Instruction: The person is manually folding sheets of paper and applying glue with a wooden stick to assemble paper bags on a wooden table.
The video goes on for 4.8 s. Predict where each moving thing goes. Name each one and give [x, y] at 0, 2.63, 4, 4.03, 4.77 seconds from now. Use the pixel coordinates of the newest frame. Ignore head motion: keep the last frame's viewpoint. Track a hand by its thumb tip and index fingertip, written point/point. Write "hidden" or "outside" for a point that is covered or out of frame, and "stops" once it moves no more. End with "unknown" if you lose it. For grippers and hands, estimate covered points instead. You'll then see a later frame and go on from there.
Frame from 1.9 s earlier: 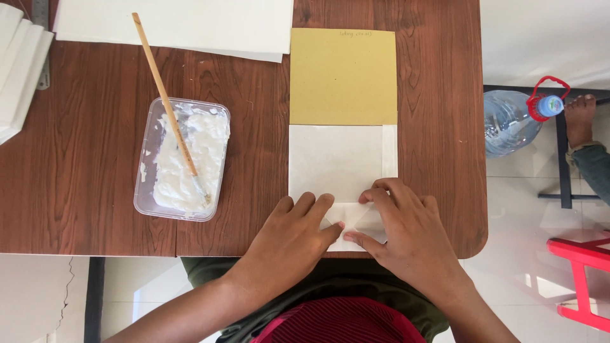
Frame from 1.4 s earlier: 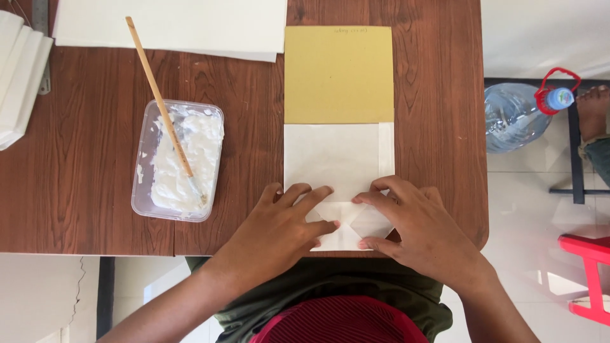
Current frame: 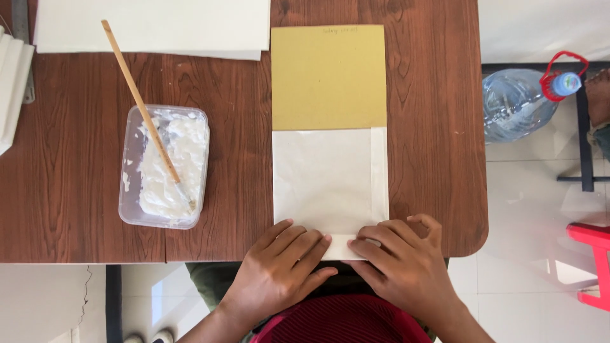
yellow cardboard template: [329, 91] [203, 140] [353, 124] [353, 125] [350, 132]
folded white paper bag: [330, 191] [528, 195] [22, 106] outside outside
left hand: [340, 270]/[326, 241] [92, 155]/[87, 135] outside outside outside
right hand: [347, 249]/[355, 251] [460, 258]/[486, 263] [384, 190]/[377, 187] unknown

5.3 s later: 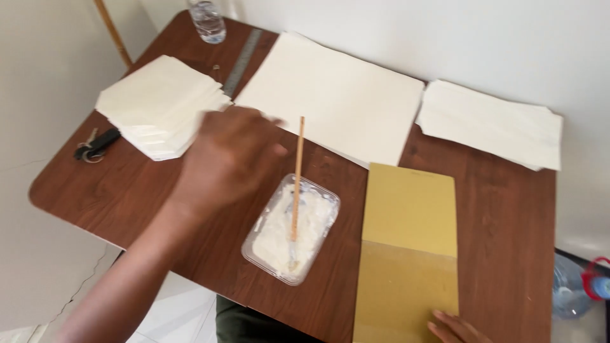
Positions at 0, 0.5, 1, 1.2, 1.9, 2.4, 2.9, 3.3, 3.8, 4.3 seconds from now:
yellow cardboard template: [410, 252] [447, 287] [471, 307] [514, 329] outside outside [507, 277] [486, 257] [483, 256] [478, 253]
white paper sheet: [332, 97] [332, 97] [321, 91] [332, 89] [415, 219] [399, 260] [392, 276] [393, 284] [397, 284] [399, 283]
left hand: [280, 145]/[280, 127] [368, 179]/[378, 149] [352, 132]/[362, 129] [348, 69]/[343, 67] outside/[497, 313] [437, 322]/[447, 270] [418, 320]/[424, 273] [417, 314]/[419, 269] [416, 310]/[418, 262] [414, 306]/[417, 260]
right hand: outside/[429, 325] outside outside outside outside outside outside outside/[476, 322] outside/[473, 332] outside/[473, 329]

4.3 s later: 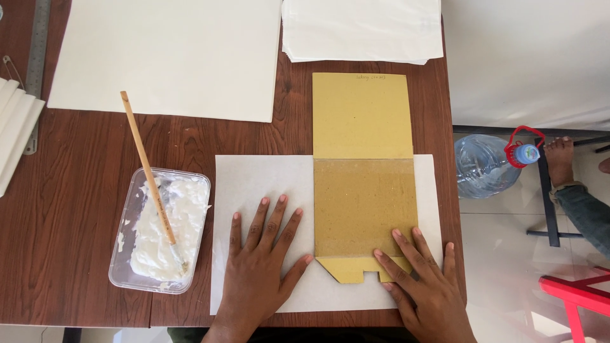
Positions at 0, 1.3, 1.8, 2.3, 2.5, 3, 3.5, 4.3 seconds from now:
white paper sheet: [305, 232] [306, 234] [306, 234] [298, 233] [303, 230] [369, 224] [369, 231] [373, 237]
left hand: [310, 255]/[300, 209] [311, 257]/[301, 209] [255, 295]/[233, 273] [305, 296]/[232, 271] [291, 282]/[244, 289] [390, 303]/[416, 304] [360, 254]/[374, 220] [375, 273]/[375, 210]
right hand: [389, 283]/[376, 252] [390, 277]/[377, 247] [390, 281]/[380, 248] [383, 283]/[377, 246] [385, 282]/[376, 246] [444, 274]/[443, 236] [429, 274]/[428, 240] [445, 275]/[439, 253]

